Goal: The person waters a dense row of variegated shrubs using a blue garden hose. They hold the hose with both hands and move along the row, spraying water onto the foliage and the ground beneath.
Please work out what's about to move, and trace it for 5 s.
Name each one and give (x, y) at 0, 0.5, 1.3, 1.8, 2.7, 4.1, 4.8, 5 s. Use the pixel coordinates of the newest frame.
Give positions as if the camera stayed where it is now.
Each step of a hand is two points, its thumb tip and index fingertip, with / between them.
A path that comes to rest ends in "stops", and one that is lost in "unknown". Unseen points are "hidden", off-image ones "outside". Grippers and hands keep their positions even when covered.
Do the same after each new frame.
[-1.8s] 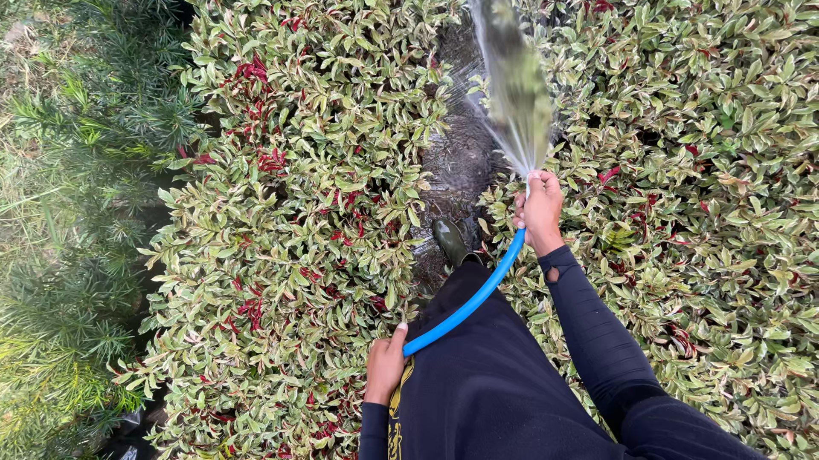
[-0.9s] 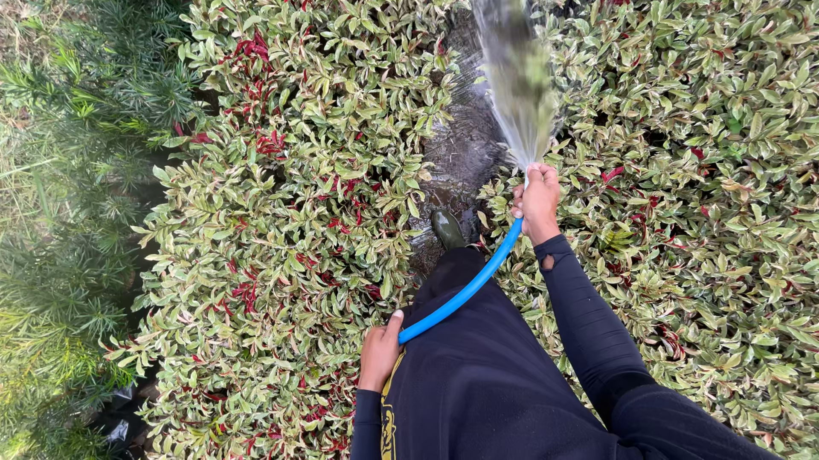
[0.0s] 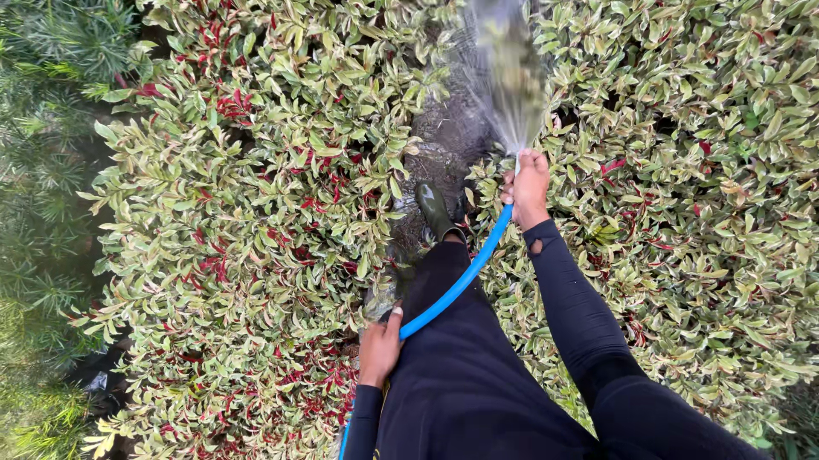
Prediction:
blue garden hose: (467, 277) (470, 280) (471, 348) (415, 436) (418, 413) (409, 387) (408, 376) (407, 376)
left hand: (396, 310)/(396, 345) (396, 303)/(395, 341) (404, 362)/(401, 396) outside outside (361, 440)/outside (367, 418)/(364, 447) (368, 416)/(365, 444)
right hand: (524, 156)/(522, 156) (513, 166)/(513, 167) (513, 206)/(509, 207) (479, 288)/(474, 289) (468, 278)/(466, 276) (443, 257)/(443, 254) (423, 259)/(423, 259) (423, 260)/(422, 261)

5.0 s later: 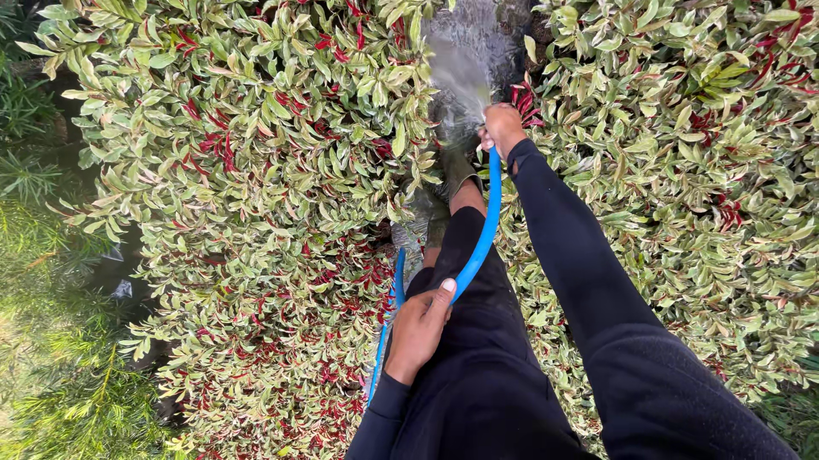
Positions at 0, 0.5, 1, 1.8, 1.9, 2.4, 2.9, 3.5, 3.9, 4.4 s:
blue garden hose: (482, 247) (509, 240) (523, 231) (515, 226) (512, 222) (517, 216) (512, 222) (486, 248) (462, 257) (440, 263)
left hand: (449, 284)/(443, 322) (465, 284)/(453, 317) (477, 282)/(460, 313) (459, 288)/(448, 305) (452, 288)/(441, 305) (433, 291)/(415, 311) (421, 306)/(413, 320) (407, 333)/(398, 347) (395, 351)/(390, 365) (388, 348)/(383, 372)
right hand: (488, 108)/(487, 110) (524, 94)/(522, 94) (552, 71)/(554, 69) (546, 43)/(541, 43) (552, 35)/(546, 36) (594, 12)/(589, 8) outside (520, 7)/(510, 6) (437, 66)/(433, 68) (393, 114)/(394, 122)

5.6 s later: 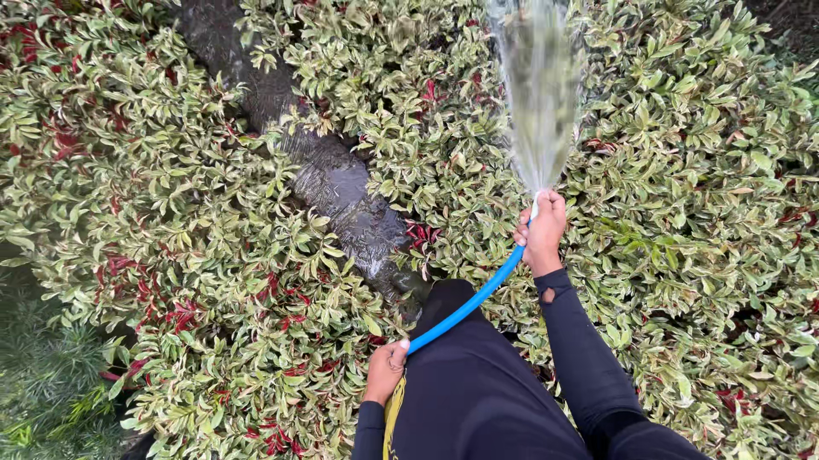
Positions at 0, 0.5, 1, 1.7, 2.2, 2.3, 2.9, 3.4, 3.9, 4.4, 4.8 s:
blue garden hose: (477, 300) (484, 326) (499, 343) (539, 300) (528, 269) (530, 264) (488, 248) (423, 210) (416, 191) (462, 176) (494, 216)
left hand: (406, 341)/(400, 360) (413, 363)/(407, 382) (425, 374)/(418, 389) (481, 344)/(463, 347) (466, 308)/(455, 314) (465, 307)/(454, 312) (437, 288)/(427, 291) (390, 246)/(384, 253) (385, 230)/(380, 236) (443, 231)/(433, 240) (474, 284)/(448, 293)
right hand: (544, 196)/(541, 196) (564, 216)/(560, 215) (583, 234)/(580, 231) (626, 176)/(622, 170) (610, 152)/(606, 150) (609, 150)/(606, 149) (567, 146)/(564, 146) (489, 112)/(488, 113) (474, 91)/(474, 94) (517, 48)/(517, 50) (547, 74)/(546, 76)

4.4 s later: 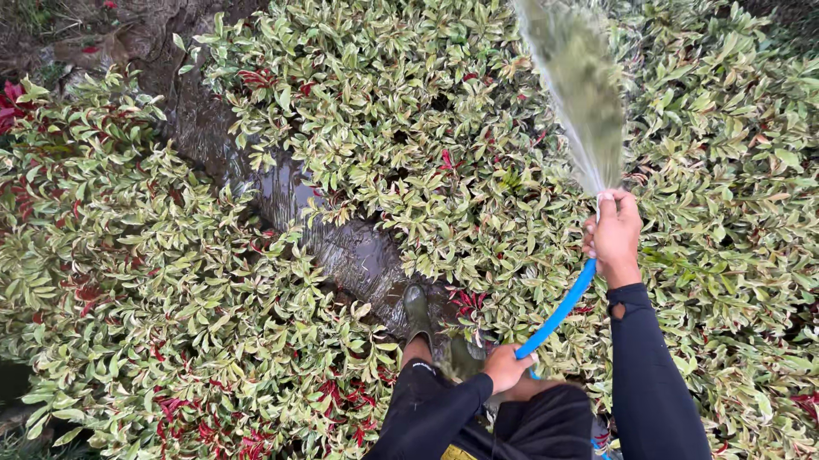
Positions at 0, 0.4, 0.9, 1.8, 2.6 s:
blue garden hose: (558, 317) (610, 366) (610, 380) (557, 398) (509, 356)
left hand: (537, 360)/(526, 366) (595, 426)/(564, 432) (591, 433)/(578, 433) (515, 433)/(502, 431) (500, 378)/(503, 399)
right hand: (604, 198)/(602, 197) (645, 223)/(642, 223) (653, 289)/(649, 294) (578, 293)/(576, 292) (489, 277)/(490, 276)

